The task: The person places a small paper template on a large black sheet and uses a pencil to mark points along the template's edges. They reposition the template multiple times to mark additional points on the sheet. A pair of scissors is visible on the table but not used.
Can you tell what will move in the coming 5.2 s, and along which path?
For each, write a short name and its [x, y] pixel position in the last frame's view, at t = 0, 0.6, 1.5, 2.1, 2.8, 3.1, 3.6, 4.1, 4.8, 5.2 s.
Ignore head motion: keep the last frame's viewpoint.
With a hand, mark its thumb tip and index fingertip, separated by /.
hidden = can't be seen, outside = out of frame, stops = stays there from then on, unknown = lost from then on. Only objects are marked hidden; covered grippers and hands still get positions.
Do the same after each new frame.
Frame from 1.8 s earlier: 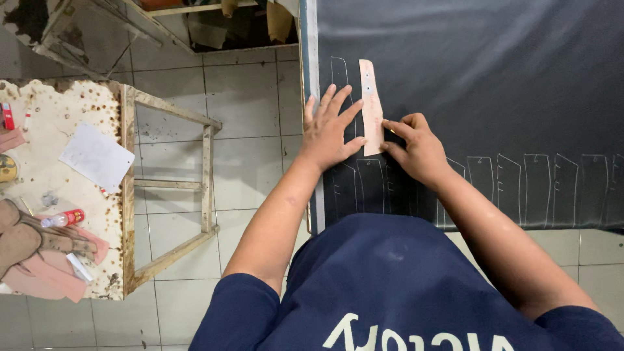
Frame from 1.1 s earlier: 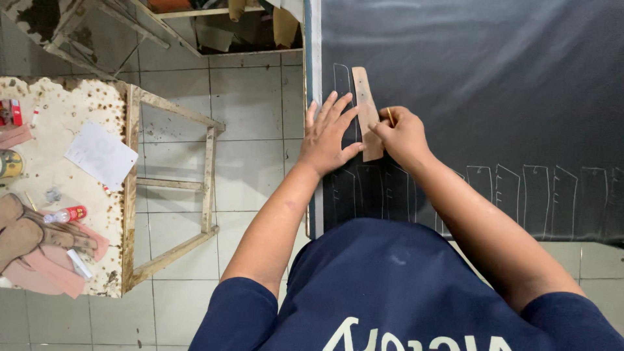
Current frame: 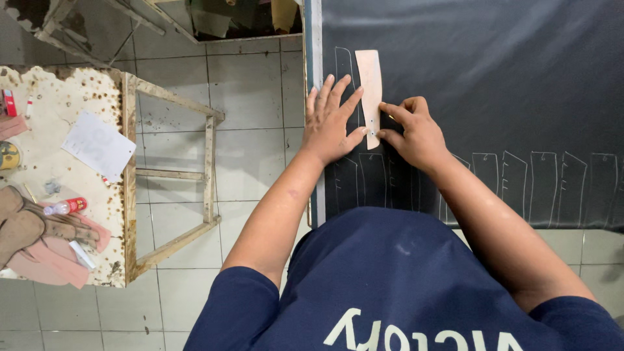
pink paper template: [370, 98] [370, 98] [370, 98] [371, 97] [373, 98] [372, 97] [372, 75] [371, 90] [371, 92] [372, 96]
thin yellow pencil: [392, 117] [391, 118] [391, 119] [391, 119] [392, 117] [377, 82] [365, 105] [358, 51] [383, 55] [384, 137]
left hand: [364, 131]/[361, 89] [366, 133]/[362, 89] [366, 133]/[363, 89] [367, 132]/[363, 102] [366, 135]/[370, 117] [375, 136]/[368, 112] [378, 137]/[369, 116] [375, 136]/[373, 128] [366, 127]/[376, 104] [369, 134]/[374, 116]
right hand: [381, 135]/[384, 105] [380, 135]/[384, 105] [381, 135]/[384, 105] [381, 134]/[383, 104] [383, 131]/[386, 105] [380, 87]/[382, 80] [363, 98]/[367, 96] [360, 45]/[363, 42] [385, 51]/[390, 47] [387, 142]/[388, 137]

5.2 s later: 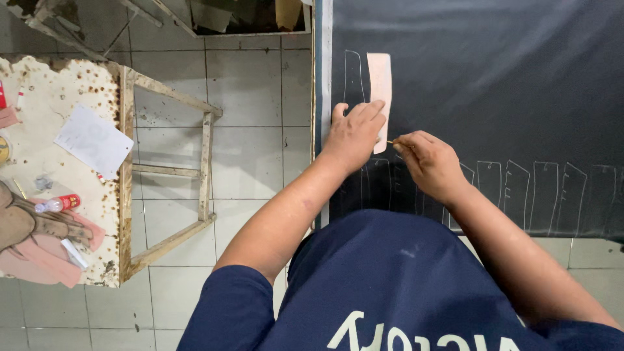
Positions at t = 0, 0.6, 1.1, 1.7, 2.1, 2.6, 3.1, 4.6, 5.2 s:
pink paper template: [381, 100] [380, 102] [381, 102] [381, 101] [381, 101] [382, 103] [402, 90] [408, 100] [408, 101]
thin yellow pencil: [393, 142] [382, 154] [381, 136] [385, 124] [386, 137] [425, 143] hidden [431, 124] [431, 125]
left hand: [377, 138]/[382, 121] [376, 140]/[380, 115] [364, 119]/[379, 115] [369, 124]/[376, 111] [370, 124]/[375, 111] [392, 131]/[378, 95] [373, 114]/[373, 111] [395, 136]/[398, 106] [395, 137]/[398, 112]
right hand: [396, 147]/[397, 143] [386, 160]/[386, 153] [383, 139]/[384, 136] [391, 125]/[393, 122] [391, 141]/[392, 136] [434, 141]/[428, 145] [460, 127]/[441, 133] [416, 139]/[419, 117] [416, 140]/[418, 117]

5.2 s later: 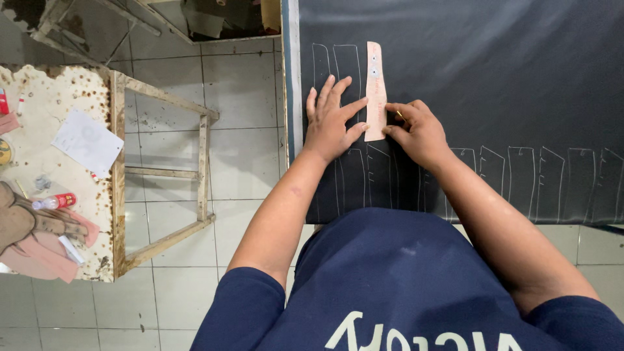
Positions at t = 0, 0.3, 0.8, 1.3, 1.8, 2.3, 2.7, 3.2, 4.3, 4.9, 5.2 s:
pink paper template: [375, 92] [375, 91] [376, 92] [374, 73] [373, 87] [374, 84] [376, 88] stops
thin yellow pencil: [399, 114] [398, 115] [393, 84] [366, 104] [368, 36] [373, 37] [391, 98] [388, 139] [381, 73] [379, 54] [378, 56]
left hand: [365, 128]/[366, 102] [365, 128]/[366, 104] [381, 130]/[372, 114] [384, 132]/[375, 112] [380, 131]/[377, 118] [378, 124]/[376, 117] [371, 121]/[378, 118] [368, 126]/[371, 103] [370, 115]/[371, 91] stops
right hand: [386, 130]/[387, 107] [386, 130]/[388, 107] [394, 85]/[392, 82] [364, 95]/[369, 93] [369, 33]/[372, 30] [376, 33]/[380, 30] [393, 98]/[399, 94] [395, 142]/[396, 137] [388, 73]/[392, 69] [386, 53]/[387, 51] [387, 52]/[391, 50]

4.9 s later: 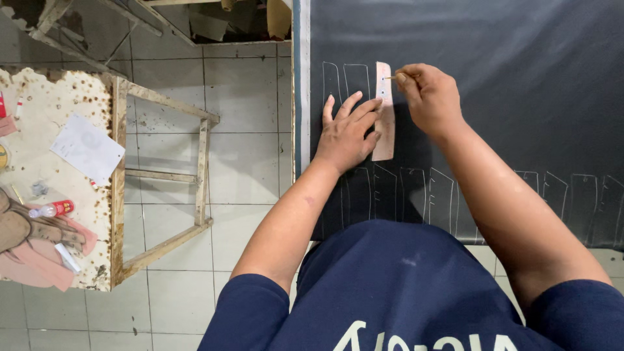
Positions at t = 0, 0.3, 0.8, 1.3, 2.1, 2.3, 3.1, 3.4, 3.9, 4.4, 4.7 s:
pink paper template: [386, 111] [385, 110] [395, 106] [439, 108] [430, 108] [414, 108] [414, 114] [414, 112] [414, 114] [412, 112] [412, 93]
thin yellow pencil: [391, 77] [390, 78] hidden hidden [449, 127] [438, 127] hidden hidden hidden [421, 113] [408, 125]
left hand: [377, 135]/[379, 115] [376, 134]/[379, 111] [381, 127]/[374, 90] [372, 128]/[371, 98] [378, 129]/[386, 106] [400, 148]/[400, 114] [407, 156]/[403, 120] [407, 155]/[404, 120] [409, 155]/[406, 117] [419, 145]/[406, 124] [413, 150]/[406, 135]
right hand: [399, 76]/[399, 74] [399, 75]/[403, 72] [390, 104]/[408, 97] [435, 118]/[437, 113] [431, 132]/[443, 121] [425, 137]/[434, 118] [420, 153]/[424, 122] [420, 153]/[424, 122] [421, 154]/[425, 123] [422, 106]/[422, 101] [407, 117]/[410, 115]

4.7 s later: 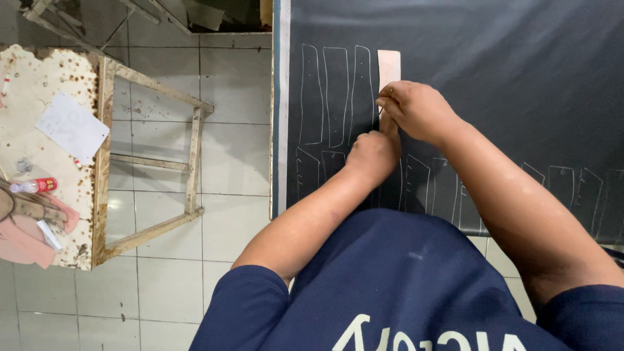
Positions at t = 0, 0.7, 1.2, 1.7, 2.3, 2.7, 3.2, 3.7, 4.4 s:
pink paper template: [389, 80] [388, 93] [391, 95] stops
thin yellow pencil: [380, 110] [382, 45] [405, 69] [396, 144] [386, 152] [385, 111] [389, 123] [393, 136] [428, 145]
left hand: [390, 137]/[384, 123] [388, 132]/[387, 126] [384, 131]/[394, 105] [383, 138]/[386, 116] [378, 118]/[385, 117] [369, 107]/[383, 105] [377, 117]/[379, 109] [383, 116]/[385, 107] [387, 121]/[372, 106]
right hand: [379, 101]/[383, 100] [385, 42]/[388, 41] [408, 68]/[412, 65] [398, 149]/[400, 145] [388, 155]/[388, 150] [387, 116]/[390, 111] [394, 131]/[394, 125] [395, 143]/[395, 140] [422, 153]/[406, 141]

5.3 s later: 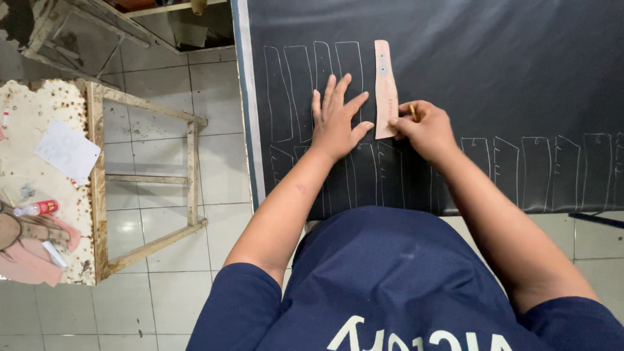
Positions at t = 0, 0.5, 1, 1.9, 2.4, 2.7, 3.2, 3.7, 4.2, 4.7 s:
pink paper template: [386, 90] [377, 89] [378, 90] [379, 89] [377, 70] [378, 87] stops
thin yellow pencil: [413, 111] [401, 118] [399, 120] [396, 92] [371, 102] [371, 45] [383, 41] [394, 132] [374, 139] [372, 93]
left hand: [371, 126]/[366, 96] [368, 126]/[369, 100] [368, 126]/[370, 100] [379, 127]/[380, 120] [385, 129]/[380, 114] [383, 128]/[379, 118] [379, 123]/[381, 98] [372, 120]/[382, 107] [373, 125]/[375, 91] [362, 101]/[373, 91]
right hand: [393, 119]/[396, 111] [389, 121]/[390, 108] [386, 126]/[391, 110] [396, 94]/[396, 94] [366, 92]/[372, 91] [369, 40]/[374, 38] [383, 34]/[388, 33] [400, 133]/[400, 130] [377, 142]/[378, 137] [375, 97]/[378, 92]

